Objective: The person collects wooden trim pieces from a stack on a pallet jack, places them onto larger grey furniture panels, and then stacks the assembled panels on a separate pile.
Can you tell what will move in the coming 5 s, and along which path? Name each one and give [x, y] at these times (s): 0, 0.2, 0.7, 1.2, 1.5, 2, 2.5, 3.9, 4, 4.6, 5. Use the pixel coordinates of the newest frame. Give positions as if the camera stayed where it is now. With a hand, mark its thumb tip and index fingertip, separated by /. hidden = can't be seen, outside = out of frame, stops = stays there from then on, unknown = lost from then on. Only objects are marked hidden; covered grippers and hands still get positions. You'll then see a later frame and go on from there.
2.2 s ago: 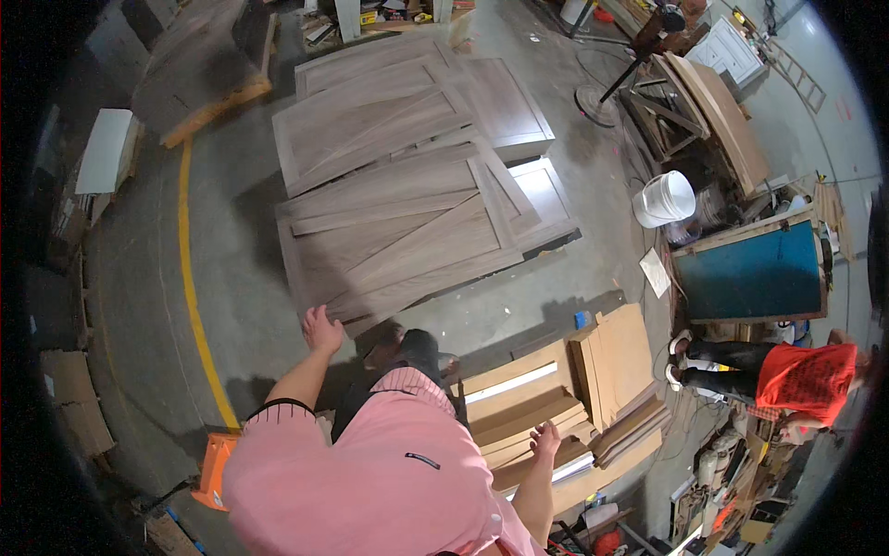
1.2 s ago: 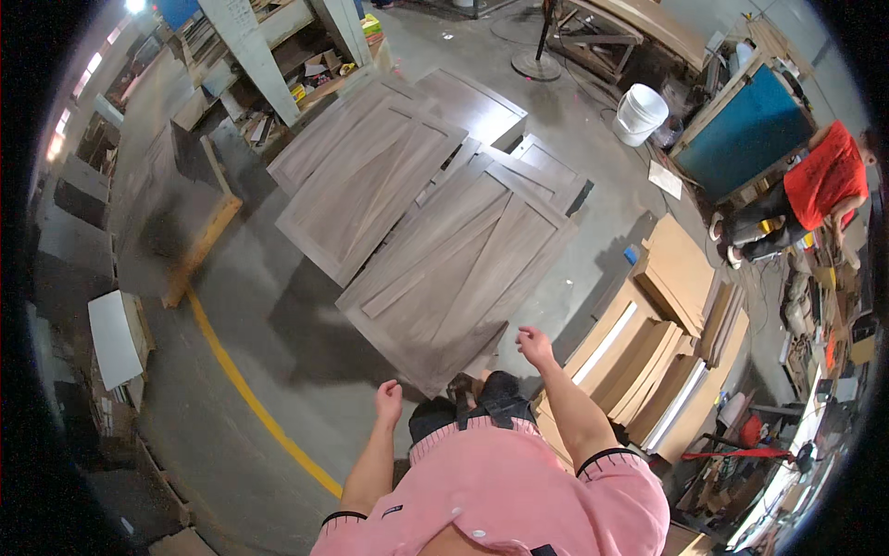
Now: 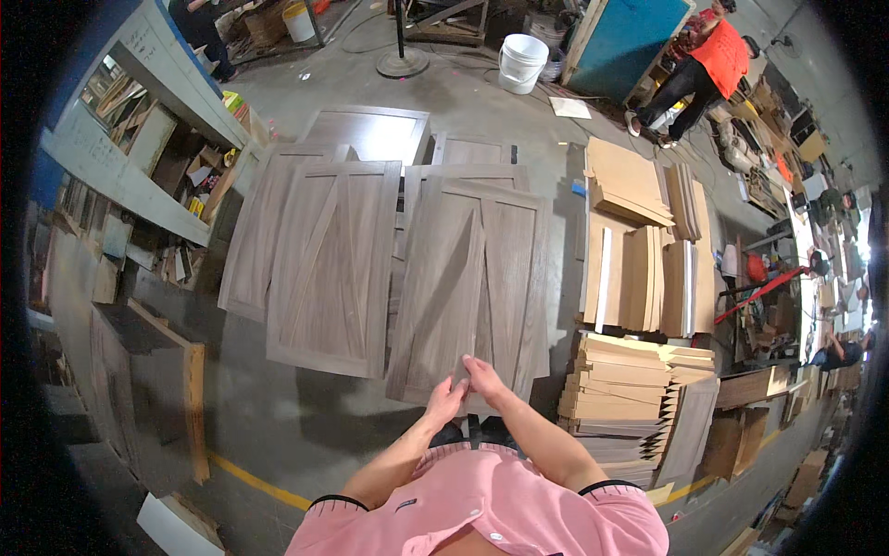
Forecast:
grey wooden trim strip: [472, 292] [471, 290] [457, 281] [456, 284] [455, 283] [455, 287] [469, 310] [559, 325] [553, 319] [474, 301] [462, 305]
left hand: [463, 381]/[462, 379] [449, 367]/[447, 363] [439, 370]/[423, 340] [437, 368]/[422, 338] [436, 368]/[422, 338] [443, 373]/[426, 345] [461, 382]/[461, 384] [385, 364]/[366, 342] [383, 376]/[367, 354] [450, 394]/[452, 386] [436, 387]/[438, 367]
right hand: [466, 355]/[463, 360] [460, 345]/[454, 347] [514, 379]/[514, 374] [530, 384]/[531, 381] [530, 382]/[530, 380] [532, 382]/[534, 377] [467, 358]/[465, 370] [548, 379]/[547, 381] [539, 376]/[543, 372] [461, 333]/[484, 321] [506, 372]/[518, 365]

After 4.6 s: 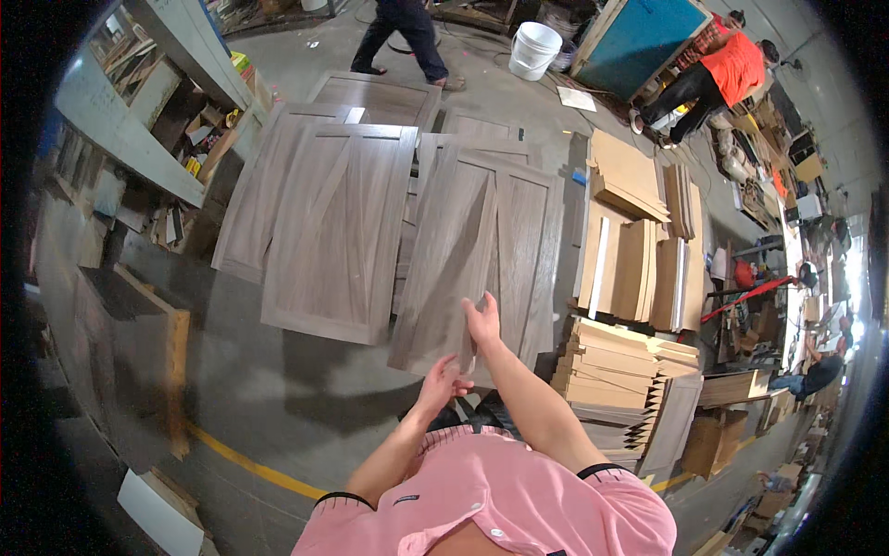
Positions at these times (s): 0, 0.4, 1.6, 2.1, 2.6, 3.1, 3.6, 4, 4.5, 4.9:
grey wooden trim strip: [481, 271] [467, 274] [452, 273] [476, 267] stops
grey furniture panel with diagonal trim: [339, 227] [339, 227] [339, 227] [339, 227] [343, 236] [328, 243] [282, 205] [207, 218] [209, 218] [258, 212]
left hand: [454, 365]/[455, 358] [437, 359]/[440, 338] [417, 364]/[417, 344] [356, 333]/[339, 324] [313, 325]/[328, 330] [304, 332]/[321, 339] [254, 316]/[270, 326] [160, 217]/[150, 171] [147, 240]/[148, 249] [201, 199]/[209, 208]
right hand: [466, 303]/[488, 293] [507, 346]/[518, 340] [527, 422]/[527, 418] [497, 376]/[499, 370] [476, 360]/[479, 355] [390, 296]/[409, 292] [330, 261]/[354, 258] [235, 236]/[240, 215] [274, 221]/[297, 214] [296, 252]/[310, 256]

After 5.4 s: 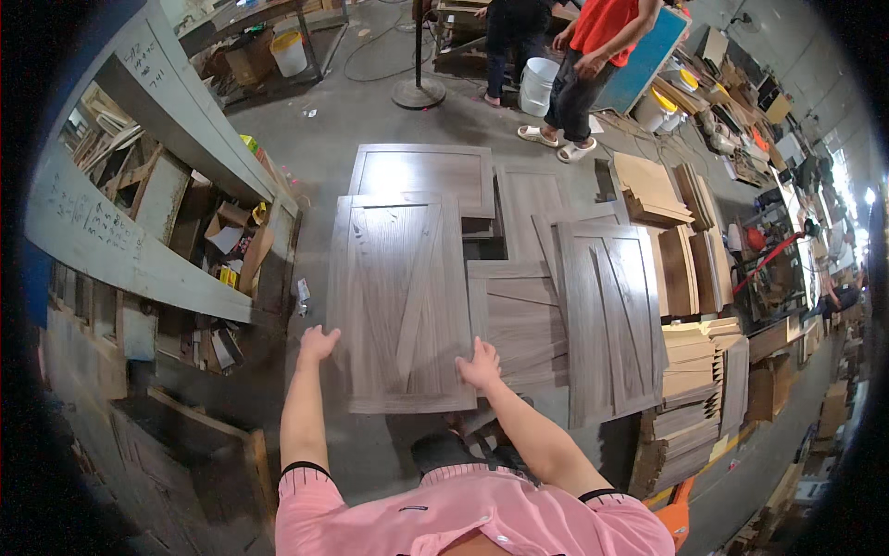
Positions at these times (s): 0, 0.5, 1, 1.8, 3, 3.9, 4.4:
grey wooden trim strip: [611, 317] [611, 317] [611, 317] [604, 349] [619, 291] [668, 303] [650, 289]
grey wooden trim strip: [631, 314] [631, 314] [631, 314] [631, 314] [627, 290] [670, 303] [653, 289]
grey framed furniture panel: [615, 317] [615, 317] [615, 317] [615, 317] [607, 304] [606, 305] [601, 297]
left hand: [335, 331]/[323, 326] [346, 382]/[324, 356] [402, 387]/[387, 372] [547, 431]/[540, 423] [572, 385]/[565, 399] [586, 406]/[564, 403] [589, 413]/[570, 394]
right hand: [459, 357]/[475, 340] [515, 417]/[520, 408] [577, 422]/[582, 415] [606, 417]/[610, 405] [637, 355]/[647, 344] [658, 356]/[658, 353] [651, 346]/[652, 341]

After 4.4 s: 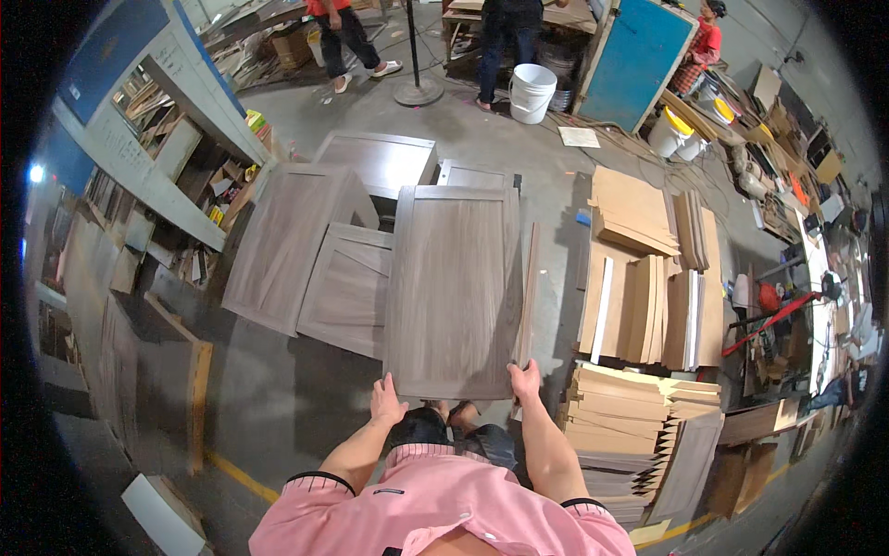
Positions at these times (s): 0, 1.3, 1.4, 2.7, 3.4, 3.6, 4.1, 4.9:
grey wooden trim strip: [529, 299] [524, 302] [524, 301] [404, 318] [566, 553] outside outside [632, 435]
grey wooden trim strip: [529, 299] [539, 306] [539, 304] [401, 308] [562, 456] [578, 473] [594, 483] [594, 483]
left hand: [405, 405]/[386, 373] [399, 403]/[389, 372] [400, 402]/[389, 372] [402, 359]/[393, 329] [535, 522]/[544, 504] [542, 509]/[553, 488] [576, 506]/[592, 479] [601, 439]/[599, 439]
right hand: [510, 366]/[523, 363] [509, 376]/[527, 369] [509, 377]/[527, 370] [476, 437]/[484, 430] [506, 544]/[512, 539] outside/[520, 554] outside [604, 487]/[602, 478]

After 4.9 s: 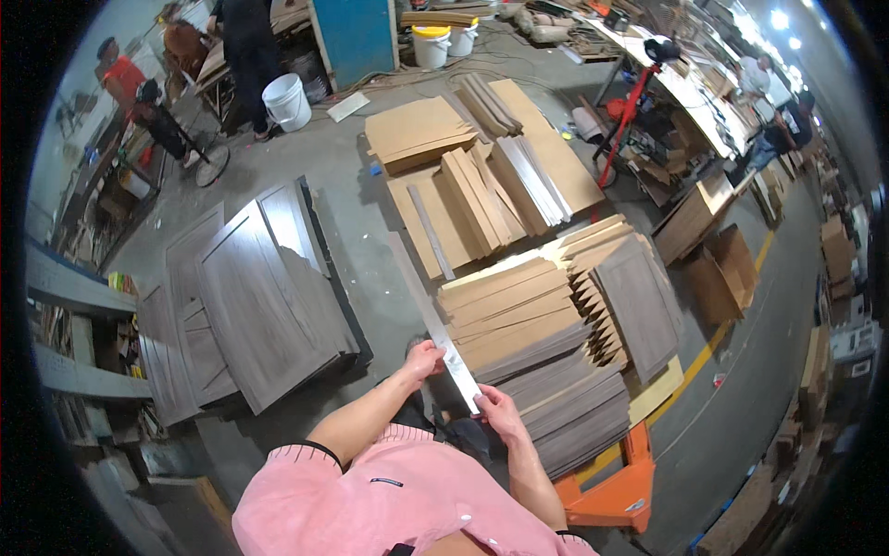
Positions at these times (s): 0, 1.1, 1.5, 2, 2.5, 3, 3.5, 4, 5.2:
grey wooden trim strip: [438, 331] [420, 189] [429, 152] [383, 180] [383, 180] [383, 180] hidden hidden hidden
left hand: [446, 349]/[445, 350] [380, 312]/[384, 314] [384, 308]/[387, 311] [378, 321]/[382, 325] [395, 319]/[398, 322] [418, 369]/[417, 368] [479, 457]/[470, 454] [542, 517]/[537, 510] [633, 552]/[628, 550]
right hand: [476, 397]/[474, 386] [488, 252]/[481, 252] [491, 228]/[493, 225] [467, 323]/[479, 312] [506, 402]/[511, 402] [482, 481]/[489, 478] outside outside outside

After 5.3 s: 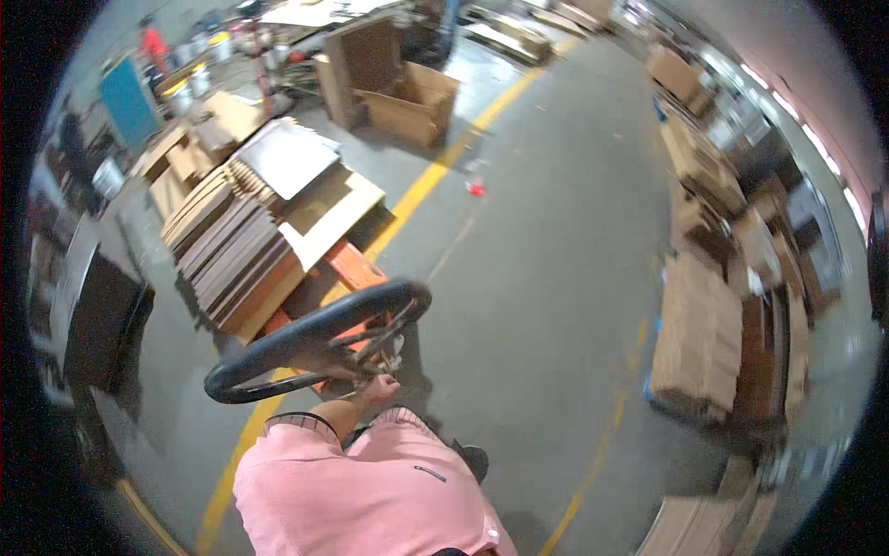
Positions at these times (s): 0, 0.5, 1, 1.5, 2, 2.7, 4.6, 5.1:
grey framed furniture panel: [289, 157] [289, 157] [289, 157] [289, 157] [289, 157] [285, 160] [548, 200] [625, 304]
left hand: [396, 386]/[393, 385] [416, 365]/[414, 373] [448, 283]/[447, 292] [428, 211]/[429, 219] [385, 172]/[387, 181] [325, 180]/[333, 190] [609, 185]/[611, 199] [645, 255]/[639, 256]
right hand: [473, 517]/[469, 516] [589, 360]/[586, 359] [568, 241]/[566, 242] [520, 165]/[518, 167] [453, 102]/[450, 102] [415, 76]/[417, 81] [432, 190]/[425, 203] [535, 359]/[530, 364]

